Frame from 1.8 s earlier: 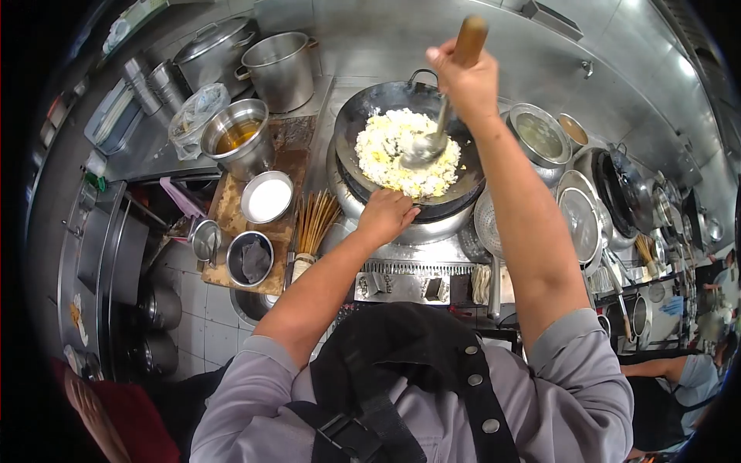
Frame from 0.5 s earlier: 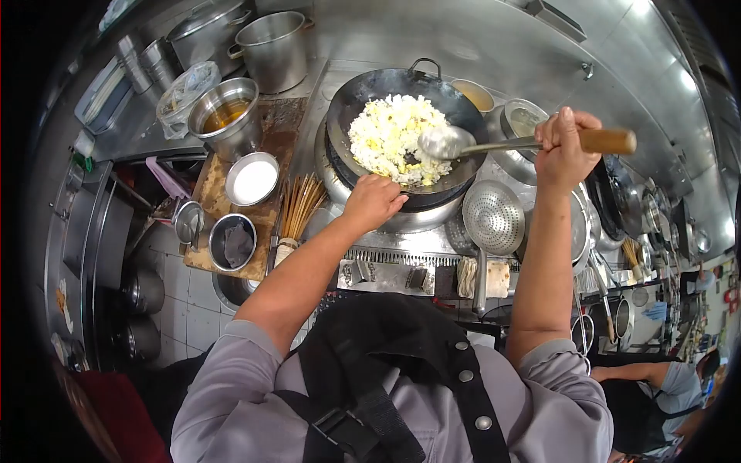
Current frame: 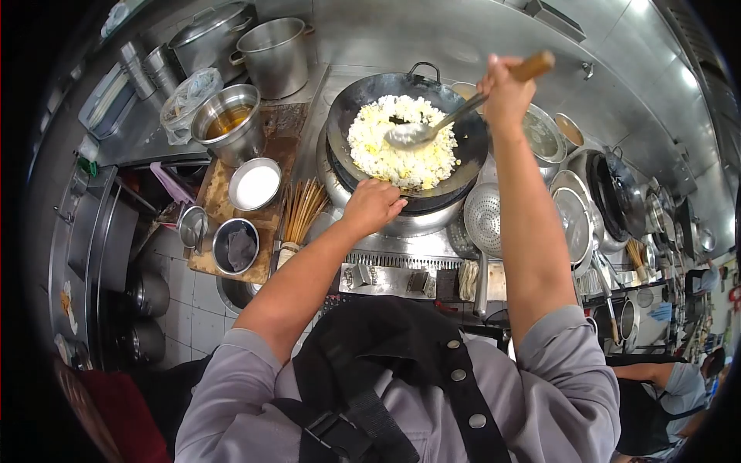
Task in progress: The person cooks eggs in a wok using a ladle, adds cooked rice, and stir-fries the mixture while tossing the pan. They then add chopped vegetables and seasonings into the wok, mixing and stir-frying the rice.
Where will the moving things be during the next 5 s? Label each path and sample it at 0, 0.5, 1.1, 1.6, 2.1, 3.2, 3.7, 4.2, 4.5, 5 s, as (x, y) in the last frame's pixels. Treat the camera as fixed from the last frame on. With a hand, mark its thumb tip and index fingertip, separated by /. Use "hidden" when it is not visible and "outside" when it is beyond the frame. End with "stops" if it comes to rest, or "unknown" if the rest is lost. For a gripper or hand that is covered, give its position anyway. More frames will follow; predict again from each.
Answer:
black wok: (408, 137) (406, 135) (420, 139) (423, 154) (403, 167) (391, 173) (393, 148) (401, 130) stops
metal ladle with wooden handle: (463, 110) (452, 106) (501, 148) (470, 173) (462, 138) (477, 147) (548, 62) (445, 99) (444, 99) (496, 124)
left hand: (404, 203)/(390, 202) (404, 199)/(390, 198) (415, 200)/(395, 202) (422, 219)/(404, 226) (402, 255)/(384, 256) (407, 238)/(385, 240) (402, 213)/(385, 213) (310, 303)/(314, 295) (301, 378)/(300, 381) (355, 241)/(349, 239)
right hand: (489, 60)/(495, 68) (478, 56)/(485, 63) (532, 104)/(538, 110) (487, 96)/(493, 102) (494, 64)/(500, 73) (516, 31)/(529, 45) unknown

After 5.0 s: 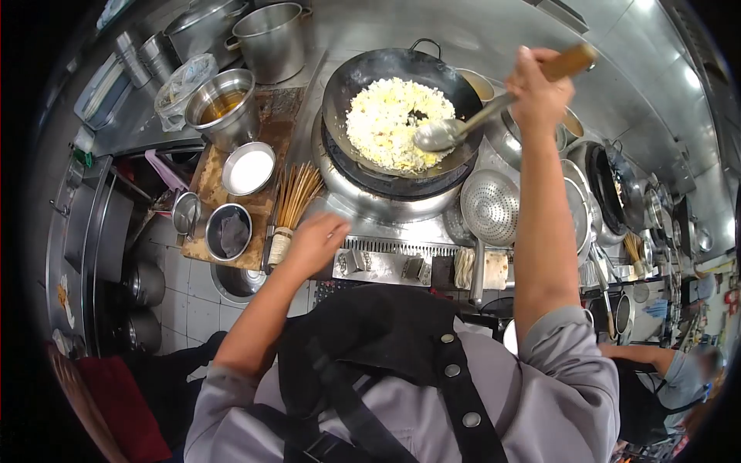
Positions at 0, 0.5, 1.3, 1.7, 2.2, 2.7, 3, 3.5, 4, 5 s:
metal ladle with wooden handle: (496, 106) (475, 118) (469, 76) (490, 113) (477, 68) (447, 59) (455, 67) (486, 106) (444, 112) (449, 111)
left hand: (348, 225)/(343, 223) (398, 179)/(388, 181) (397, 178)/(385, 183) (402, 178)/(390, 183) (400, 178)/(388, 183) (400, 182)/(389, 184) (400, 181)/(387, 184) (402, 180)/(390, 184) (397, 181)/(392, 180) (397, 183)/(386, 184)
right hand: (511, 52)/(520, 60) (493, 66)/(503, 72) (488, 21)/(492, 29) (515, 71)/(520, 78) (502, 27)/(508, 35) (462, 4)/(468, 13) (477, 15)/(484, 21) (520, 65)/(522, 72) (459, 62)/(470, 67) (456, 78)/(467, 79)

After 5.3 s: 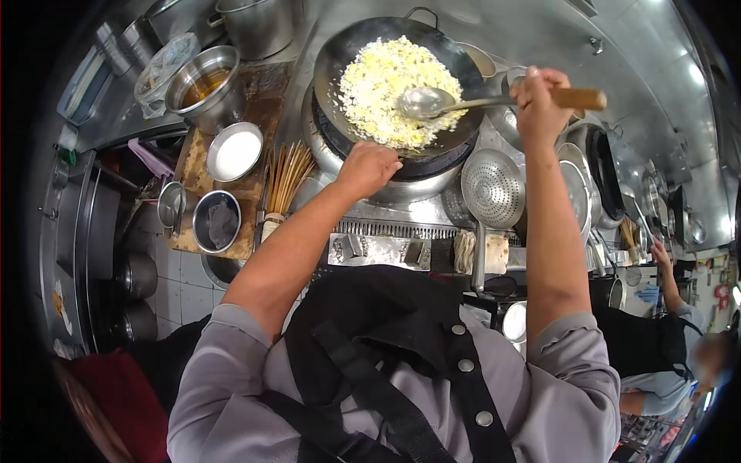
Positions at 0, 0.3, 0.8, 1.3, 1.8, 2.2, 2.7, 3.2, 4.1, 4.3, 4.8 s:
black wok: (399, 88) (400, 88) (397, 87) (399, 86) (402, 84) (397, 98) (391, 132) (391, 136) (396, 122) (390, 135) (386, 143)
metal ladle with wooden handle: (492, 101) (500, 84) (450, 50) (478, 45) (490, 97) (472, 86) (496, 64) (526, 70) (511, 98) (487, 74) (517, 77)
left hand: (399, 164)/(388, 164) (400, 163)/(388, 163) (398, 162)/(387, 163) (398, 163)/(385, 164) (409, 160)/(390, 163) (422, 180)/(404, 184) (402, 232)/(381, 235) (403, 243)/(381, 240) (411, 200)/(387, 203) (399, 243)/(378, 244) (395, 252)/(372, 249)
right hand: (537, 63)/(544, 67) (554, 43)/(558, 51) (484, 9)/(491, 16) (518, 8)/(524, 16) (515, 28)/(524, 34) (499, 24)/(508, 33) outside/(553, 11) outside outside outside/(529, 9) outside

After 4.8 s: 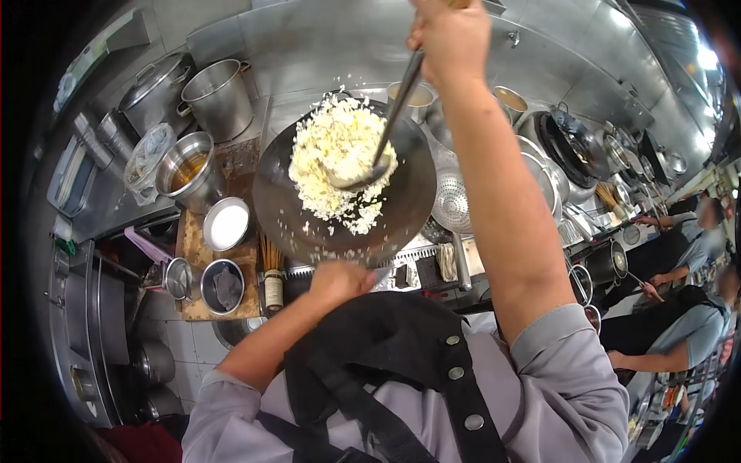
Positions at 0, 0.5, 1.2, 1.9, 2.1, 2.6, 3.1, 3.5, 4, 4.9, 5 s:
black wok: (345, 183) (342, 168) (343, 190) (343, 160) (345, 170) (344, 140) stops
metal ladle with wooden handle: (401, 98) (400, 105) (393, 98) (370, 129) (422, 54) (386, 92) (367, 103) (428, 98) (412, 127) (365, 84) (361, 101)
left hand: (375, 268)/(357, 272) (369, 236)/(351, 242) (373, 270)/(357, 276) (375, 228)/(360, 234) (368, 247)/(349, 250) (364, 197)/(350, 203) stops
right hand: outside/(415, 5) (405, 2)/(417, 11) (406, 2)/(415, 13) (368, 51)/(381, 56) outside (396, 23)/(406, 27) (359, 61)/(369, 67) (443, 43)/(448, 50) (432, 75)/(442, 80) (356, 36)/(368, 38) (358, 65)/(368, 66)

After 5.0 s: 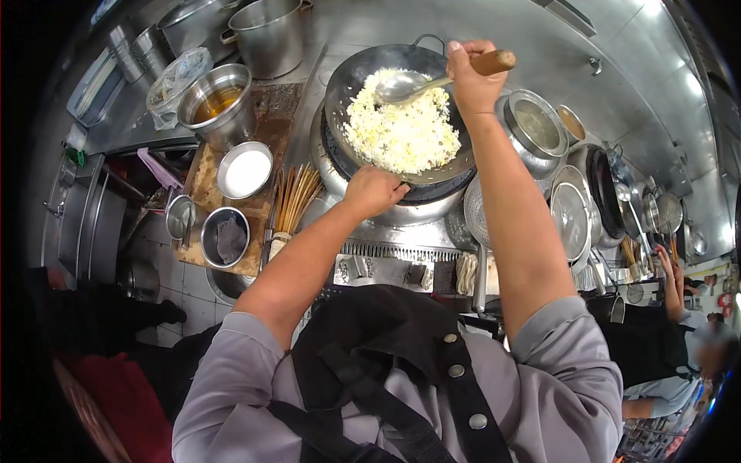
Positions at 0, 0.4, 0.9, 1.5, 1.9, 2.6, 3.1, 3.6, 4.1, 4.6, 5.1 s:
black wok: (403, 115) (408, 117) (408, 119) (404, 117) (403, 116) (409, 115) (407, 114) (408, 115) (413, 112) (424, 116) (414, 127)
metal ladle with wooden handle: (439, 82) (494, 93) (486, 136) (454, 114) (439, 91) (516, 123) (482, 74) (466, 82) (485, 153) (453, 200) (448, 209)
left hand: (406, 188)/(389, 191) (408, 188)/(390, 192) (407, 188)/(390, 190) (407, 187)/(390, 189) (408, 188)/(392, 188) (409, 186)/(390, 190) (407, 185)/(391, 189) (409, 188)/(393, 191) (411, 186)/(393, 190) (416, 189)/(396, 190) (424, 206)/(404, 211)
right hand: (449, 41)/(459, 46) (518, 28)/(525, 39) (523, 84)/(531, 91) (472, 63)/(483, 68) (441, 55)/(452, 62) (563, 78)/(568, 88) (523, 13)/(530, 25) (466, 18)/(479, 27) (514, 146)/(523, 149) (463, 246)/(452, 222) (472, 288)/(478, 250)

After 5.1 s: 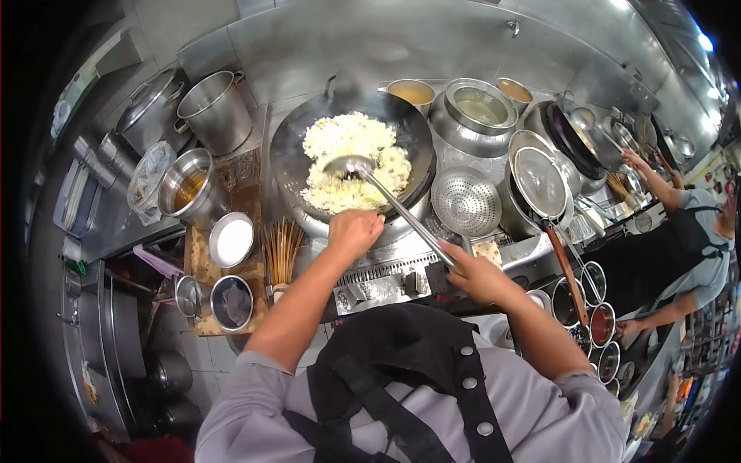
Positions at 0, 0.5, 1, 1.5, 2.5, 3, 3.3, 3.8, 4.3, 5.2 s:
black wok: (351, 154) (352, 162) (351, 174) (355, 190) (351, 192) (348, 178) (352, 154) (365, 150) (361, 150) (350, 147)
metal ladle with wooden handle: (404, 213) (394, 205) (384, 200) (384, 203) (421, 223) (446, 193) (409, 193) (408, 192) (403, 195) (402, 149)
left hand: (384, 218)/(369, 228) (385, 242)/(370, 251) (380, 267)/(364, 274) (378, 286)/(361, 291) (379, 279)/(360, 283) (373, 249)/(356, 254) (376, 209)/(364, 213) (375, 205)/(364, 210) (373, 220)/(365, 212) (371, 207)/(358, 215)
right hand: (452, 275)/(445, 239) (440, 263)/(430, 230) (433, 263)/(424, 229) (430, 266)/(419, 233) (479, 295)/(472, 257) (473, 294)/(478, 250) (413, 240)/(422, 211) (433, 222)/(425, 206) (422, 242)/(417, 215) (412, 190)/(416, 166)

